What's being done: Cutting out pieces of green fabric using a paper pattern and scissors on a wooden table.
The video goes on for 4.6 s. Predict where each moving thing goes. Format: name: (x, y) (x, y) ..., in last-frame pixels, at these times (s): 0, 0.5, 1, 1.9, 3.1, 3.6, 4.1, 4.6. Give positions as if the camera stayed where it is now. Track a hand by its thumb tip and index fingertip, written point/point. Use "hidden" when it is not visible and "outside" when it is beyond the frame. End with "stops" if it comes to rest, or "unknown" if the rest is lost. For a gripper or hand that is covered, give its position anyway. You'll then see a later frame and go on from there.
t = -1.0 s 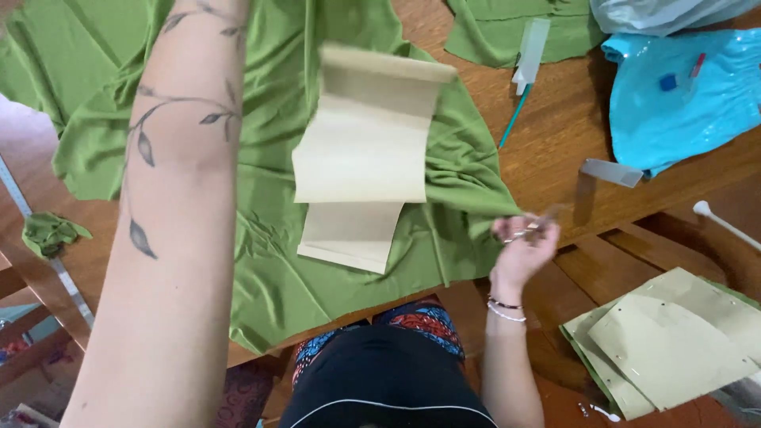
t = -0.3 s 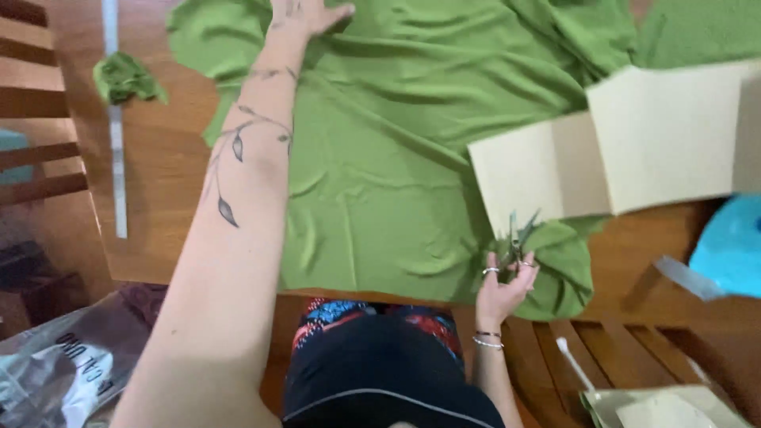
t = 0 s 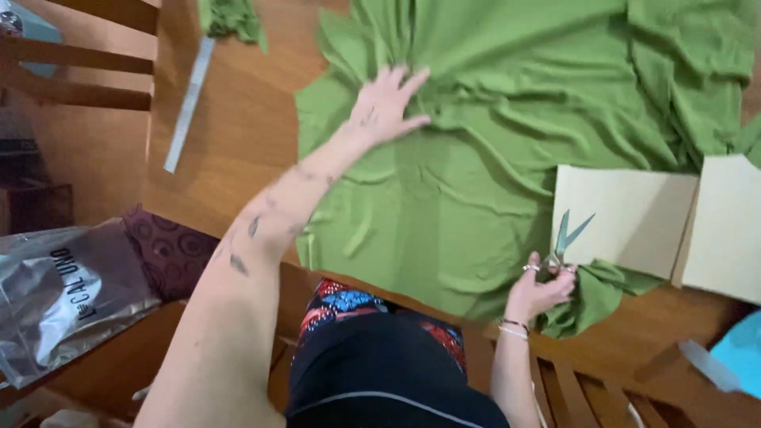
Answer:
large green fabric: (487, 143) (467, 150) (505, 87) (515, 147) (430, 95) (421, 84) (406, 133) (411, 116)
metal scissors: (559, 247) (556, 266) (535, 279) (536, 266) (634, 51) (523, 233) (589, 249) (602, 280)
crumpled green fabric scrap: (232, 20) (280, 25) outside outside hidden hidden hidden hidden
left hand: (425, 102)/(420, 57) (287, 32)/(304, 21) outside (672, 41)/outside outside (333, 145)/(311, 112) (248, 127)/(249, 89) (215, 129)/(224, 99)
right hand: (538, 256)/(557, 266) (539, 267)/(569, 271) (533, 282)/(571, 279) (536, 280)/(558, 276) (668, 67)/(675, 48) (505, 235)/(526, 236) (578, 262)/(617, 251) (583, 289)/(620, 290)

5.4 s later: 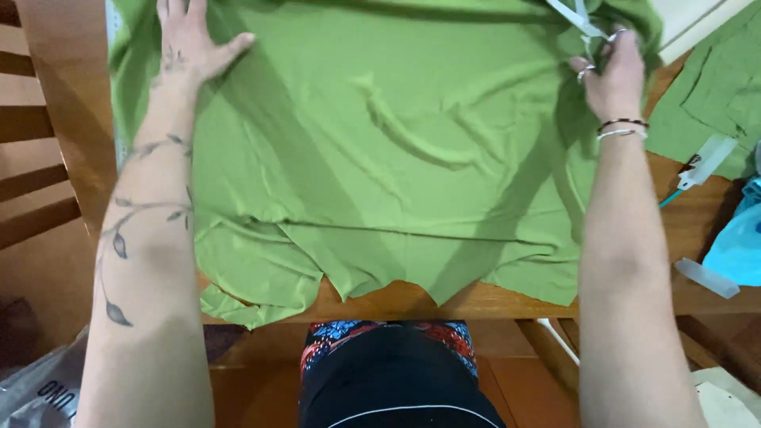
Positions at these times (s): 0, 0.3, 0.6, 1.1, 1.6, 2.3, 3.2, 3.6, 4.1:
large green fabric: (380, 137) (385, 142) (372, 124) (369, 152) (372, 198) (366, 223) (375, 218) (373, 156) (370, 158)
metal scissors: (586, 29) (592, 33) (629, 135) (590, 281) (596, 314) (627, 325) (689, 294) (697, 192) (608, 264)
left hand: (250, 40)/outside (257, 27)/(203, 9) (232, 149)/(188, 124) (259, 301)/(230, 300) (154, 365)/(162, 363) (118, 395)/(121, 381) outside (15, 193)/(48, 179) (163, 287)/(157, 288)
right hand: (570, 60)/(605, 44) (577, 48)/(603, 38) (598, 145)/(622, 146) (558, 284)/(582, 300) (572, 306)/(582, 318) (600, 320)/(605, 329) (679, 272)/(678, 284) (663, 190)/(664, 199) (587, 266)/(585, 277)

